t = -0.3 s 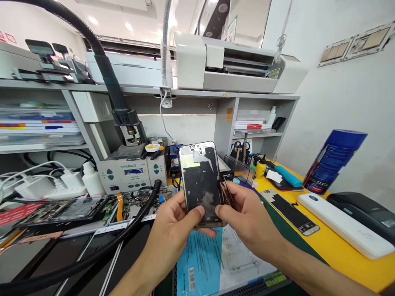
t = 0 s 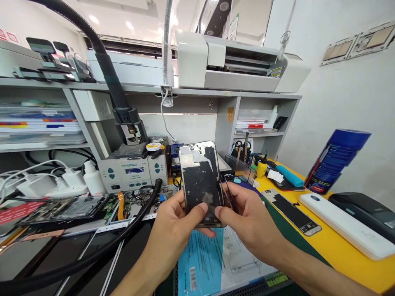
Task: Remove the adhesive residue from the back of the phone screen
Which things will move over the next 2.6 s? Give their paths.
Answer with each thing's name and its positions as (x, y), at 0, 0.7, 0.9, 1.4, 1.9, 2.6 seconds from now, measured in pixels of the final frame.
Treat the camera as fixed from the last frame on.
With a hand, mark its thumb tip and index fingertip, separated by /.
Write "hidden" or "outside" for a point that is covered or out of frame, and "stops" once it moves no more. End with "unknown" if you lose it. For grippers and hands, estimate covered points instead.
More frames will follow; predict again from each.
phone screen assembly: (201, 183) (202, 185) (201, 185) (201, 187) (194, 194) (177, 202)
metal tweezers: (227, 194) (228, 195) (227, 196) (227, 197) (222, 198) (218, 205)
left hand: (216, 200)/(212, 200) (215, 200)/(212, 199) (210, 193)/(210, 199) (205, 190)/(207, 200) (180, 177)/(196, 181) (148, 176)/(190, 181)
right hand: (214, 211)/(214, 208) (213, 208)/(214, 207) (212, 209)/(215, 208) (211, 210)/(213, 209) (205, 211)/(211, 213) (217, 196)/(201, 198)

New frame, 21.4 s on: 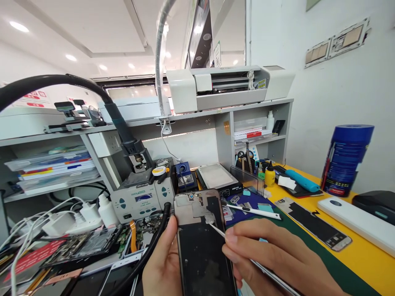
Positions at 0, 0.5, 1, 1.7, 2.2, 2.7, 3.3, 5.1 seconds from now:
phone screen assembly: hidden hidden (204, 247) (198, 241) (195, 240) (190, 236) (180, 228) (178, 229)
metal tweezers: (256, 263) (260, 258) (261, 246) (264, 260) (256, 273) (249, 285) (236, 294) hidden
right hand: (237, 243)/(229, 254) (239, 236)/(230, 247) (242, 231)/(237, 239) (244, 237)/(238, 243) unknown

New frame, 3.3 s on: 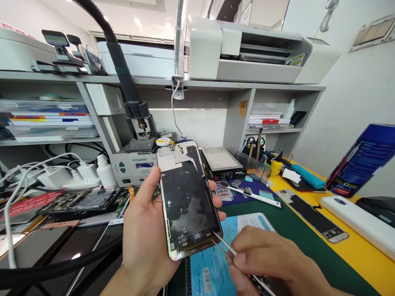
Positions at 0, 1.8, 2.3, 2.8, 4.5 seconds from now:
metal tweezers: (246, 267) hidden hidden (220, 275) hidden
left hand: (165, 171)/(210, 181) (161, 170)/(217, 188) (165, 171)/(215, 186) (168, 175)/(216, 188) (161, 173)/(209, 182)

